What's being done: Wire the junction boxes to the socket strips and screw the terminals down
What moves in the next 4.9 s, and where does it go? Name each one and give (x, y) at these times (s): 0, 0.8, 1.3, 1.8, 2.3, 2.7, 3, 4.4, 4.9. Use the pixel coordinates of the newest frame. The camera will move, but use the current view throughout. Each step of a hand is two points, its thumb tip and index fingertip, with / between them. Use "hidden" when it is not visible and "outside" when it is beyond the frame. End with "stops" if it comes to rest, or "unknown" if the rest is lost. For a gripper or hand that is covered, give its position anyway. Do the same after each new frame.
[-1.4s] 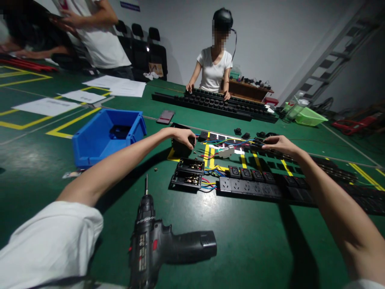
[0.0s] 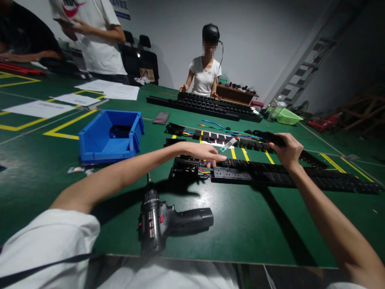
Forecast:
black cordless drill: (161, 221) (161, 221) (161, 221) (161, 221) (161, 221) (161, 221) (161, 221) (161, 221) (152, 201)
black socket strip with red switches: (289, 149) (296, 155) (291, 148) (308, 172) (289, 198) (290, 201) (291, 203) (300, 201) (300, 201)
white circuit breaker with wires: (228, 145) (247, 117) (233, 119) (206, 157) (208, 182) (208, 184) (210, 184) (234, 188) (230, 187)
left hand: (224, 157)/(219, 162) (253, 128)/(261, 133) (240, 129)/(247, 135) (204, 155)/(209, 149) (196, 184)/(203, 174) (195, 187)/(203, 180) (196, 187)/(205, 181) (197, 190)/(203, 175) (210, 235)/(214, 221)
right hand: (267, 142)/(275, 137) (301, 146)/(299, 146) (309, 139)/(300, 139) (329, 176)/(348, 178) unknown

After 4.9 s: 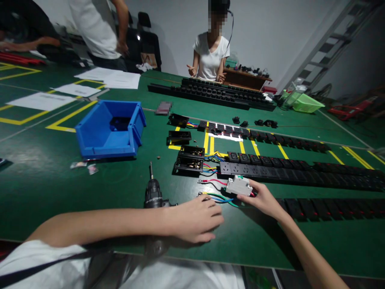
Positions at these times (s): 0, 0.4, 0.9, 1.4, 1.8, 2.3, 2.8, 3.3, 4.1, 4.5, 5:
black cordless drill: (154, 201) (141, 198) (124, 200) (128, 214) stops
white circuit breaker with wires: (239, 187) (239, 188) (238, 189) (235, 191) (235, 190) (235, 191) (236, 187) (236, 186) (247, 200) (242, 202) (243, 201)
black junction box: (179, 138) (179, 138) (179, 138) (184, 137) (184, 135) (183, 134) (190, 192) stops
left hand: (216, 240)/(221, 224) (195, 236)/(201, 230) (182, 240)/(180, 229) (186, 140)/(187, 131) (188, 142)/(190, 132) (187, 143)/(193, 129) (191, 202)/(203, 185) (190, 204)/(200, 185) stops
right hand: (238, 196)/(236, 183) (238, 198)/(236, 185) (237, 198)/(235, 187) (235, 198)/(234, 190) (235, 199)/(235, 192) (235, 199)/(235, 191) (237, 196)/(240, 192) (236, 194)/(241, 189) (246, 205)/(248, 198) (244, 209)/(242, 202) (245, 206)/(251, 204)

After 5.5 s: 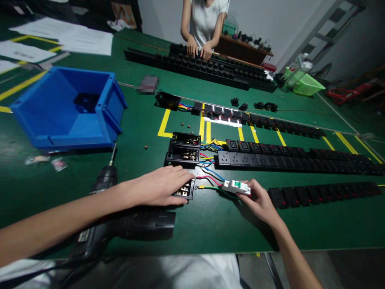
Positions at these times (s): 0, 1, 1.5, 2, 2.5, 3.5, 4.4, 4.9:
white circuit breaker with wires: (237, 187) (240, 176) (233, 172) stops
left hand: (187, 200)/(194, 180) (187, 200)/(194, 180) (187, 200)/(194, 181) (184, 201)/(194, 179) (187, 201)/(194, 179) (183, 202)/(188, 185) (187, 204)/(194, 181) (187, 202)/(194, 182)
right hand: (239, 195)/(246, 193) (241, 185)/(247, 177) (234, 184)/(234, 177) (211, 192)/(207, 190) (210, 196)/(207, 195) stops

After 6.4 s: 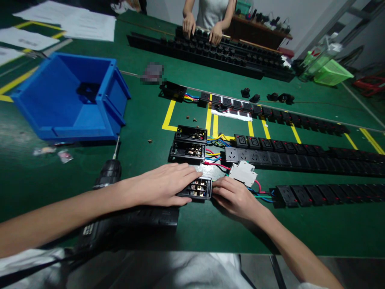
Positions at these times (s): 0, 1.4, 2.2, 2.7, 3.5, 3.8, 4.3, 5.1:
small terminal screw: (188, 117) (188, 117) hidden hidden (194, 136) (199, 195) (198, 198) (195, 180)
left hand: (191, 199)/(201, 178) (191, 199)/(203, 181) (189, 201)/(202, 182) (189, 201)/(202, 182) (195, 182)/(199, 174) (195, 215)/(192, 203) (197, 210)/(191, 205) (195, 195)/(187, 195)
right hand: (216, 198)/(212, 194) (222, 177)/(216, 171) (182, 110)/(182, 105) (185, 121)/(187, 117) (197, 141)/(196, 136) (201, 200)/(199, 196) (203, 206)/(194, 201) (202, 197)/(198, 189)

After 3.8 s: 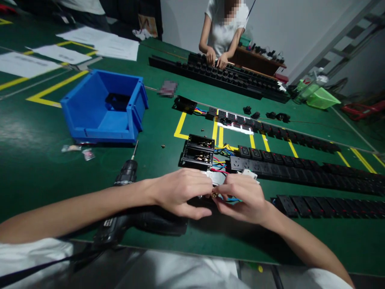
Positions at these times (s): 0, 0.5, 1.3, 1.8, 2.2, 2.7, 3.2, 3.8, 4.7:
black cordless drill: (123, 218) (123, 218) (123, 218) (119, 214) (119, 213) (119, 225) (198, 219) (277, 213) (267, 222)
small terminal screw: (214, 193) (212, 196) (209, 181) (208, 173) (208, 173) (205, 171) (203, 160) (209, 160) (199, 182)
left hand: (210, 211)/(206, 201) (212, 206)/(205, 202) (210, 193)/(202, 194) (209, 177)/(204, 181) (209, 178)/(204, 182) (206, 174)/(201, 179) (203, 162)/(200, 167) (203, 164)/(211, 159) (195, 186)/(198, 181)
right hand: (215, 198)/(215, 193) (217, 203)/(210, 197) (218, 193)/(217, 185) (139, 226)/(130, 209) (140, 215)/(135, 205) (139, 252)/(132, 212) unknown

